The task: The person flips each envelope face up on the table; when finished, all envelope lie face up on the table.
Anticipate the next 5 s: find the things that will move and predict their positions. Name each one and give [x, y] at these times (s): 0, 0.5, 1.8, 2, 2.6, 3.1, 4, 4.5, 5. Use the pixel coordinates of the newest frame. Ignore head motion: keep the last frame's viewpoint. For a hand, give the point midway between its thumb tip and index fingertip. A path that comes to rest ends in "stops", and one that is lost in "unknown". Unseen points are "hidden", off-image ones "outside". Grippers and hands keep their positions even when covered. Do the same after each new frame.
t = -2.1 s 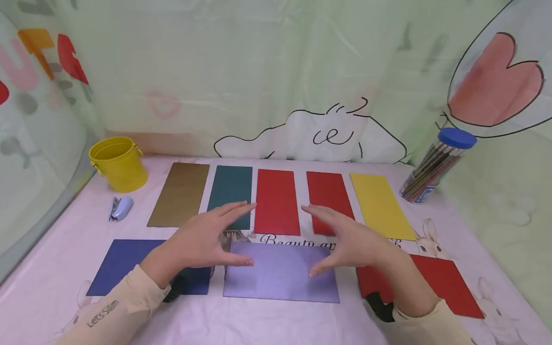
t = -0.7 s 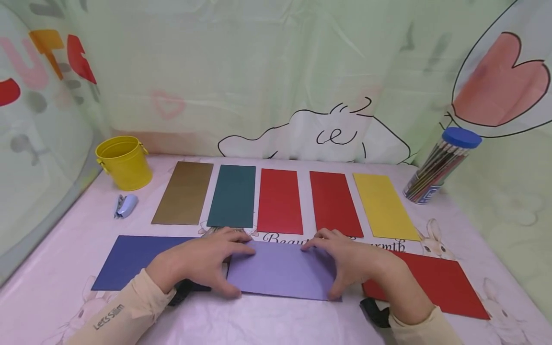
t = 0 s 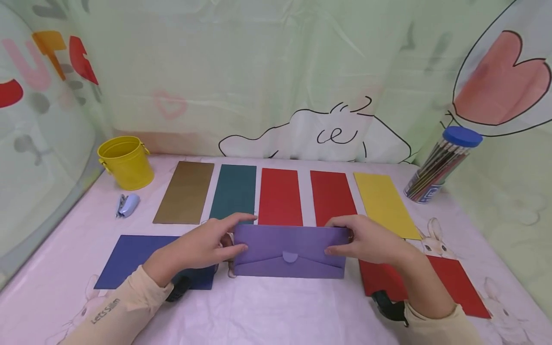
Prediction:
lavender envelope: [290, 252] [289, 259] [286, 267] stops
dark blue envelope: [155, 262] [155, 262] [155, 262] [155, 262] [155, 262] [155, 262] [163, 245] [174, 249] [173, 260]
left hand: [265, 235] [265, 255] [262, 264] [262, 263] [201, 257] [136, 270] [133, 236] [146, 241] [156, 256]
right hand: [338, 247] [334, 251] [330, 264] [329, 264] [293, 261] [225, 274] [228, 252] [235, 238] [232, 257]

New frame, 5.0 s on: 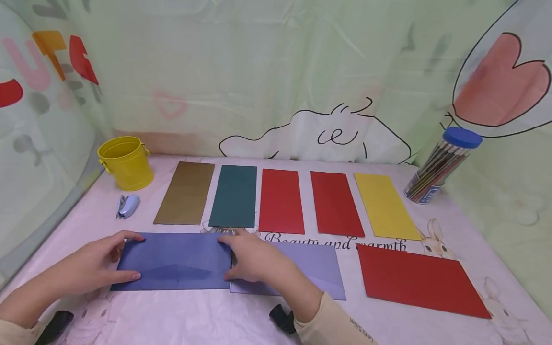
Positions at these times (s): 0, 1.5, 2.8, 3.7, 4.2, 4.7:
left hand: [157, 257] [295, 239] [388, 292] [390, 293] [386, 255] [381, 268]
right hand: [234, 258] [327, 259] [459, 295] [474, 298] [476, 261] [458, 272]

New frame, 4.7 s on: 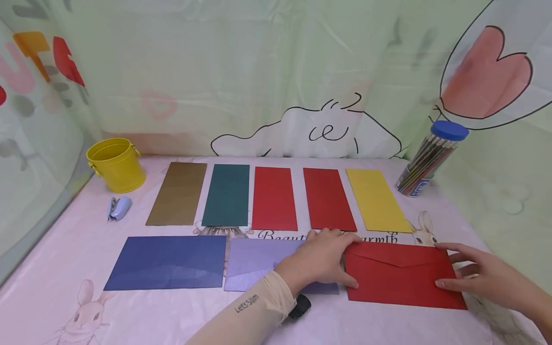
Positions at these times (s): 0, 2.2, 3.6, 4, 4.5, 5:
brown envelope: [178, 194] [178, 194] [178, 194] [180, 193] [173, 174] [171, 185]
left hand: [373, 262] [344, 232] [190, 215] [191, 215] [182, 187] [178, 196]

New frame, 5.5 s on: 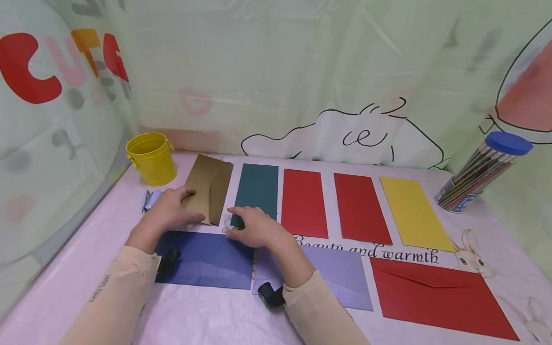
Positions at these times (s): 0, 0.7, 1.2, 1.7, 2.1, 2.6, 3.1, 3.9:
left hand: [212, 203] [215, 210] [224, 203] [255, 208] [261, 217] [261, 220] [261, 220] [261, 213]
right hand: [240, 221] [241, 224] [245, 218] [268, 218] [278, 222] [282, 224] [283, 224] [286, 211]

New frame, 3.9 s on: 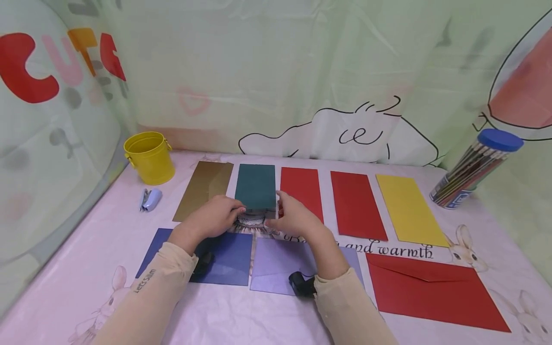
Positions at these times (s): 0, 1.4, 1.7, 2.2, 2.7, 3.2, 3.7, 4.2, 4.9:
left hand: [258, 211] [254, 209] [254, 213] [254, 215] [257, 214] [282, 210] [308, 213] [308, 220] [307, 222]
right hand: [283, 209] [277, 219] [277, 219] [276, 220] [277, 219] [296, 216] [319, 218] [326, 220] [327, 224]

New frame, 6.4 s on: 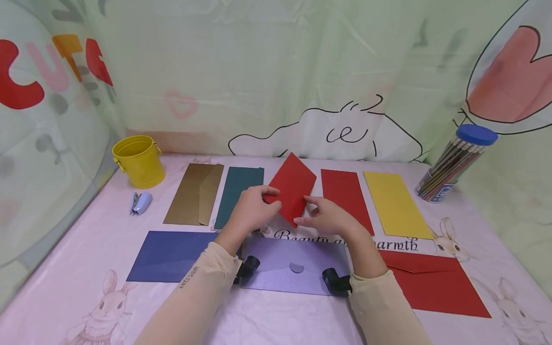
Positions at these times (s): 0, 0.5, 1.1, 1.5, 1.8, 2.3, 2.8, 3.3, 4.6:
red envelope: [291, 190] [289, 198] [288, 202] stops
left hand: [294, 200] [296, 214] [295, 220] [294, 222] [294, 221] [294, 221] [294, 221] [307, 218] [357, 229]
right hand: [312, 210] [314, 219] [315, 222] [315, 223] [315, 223] [315, 223] [315, 223] [324, 219] [373, 224]

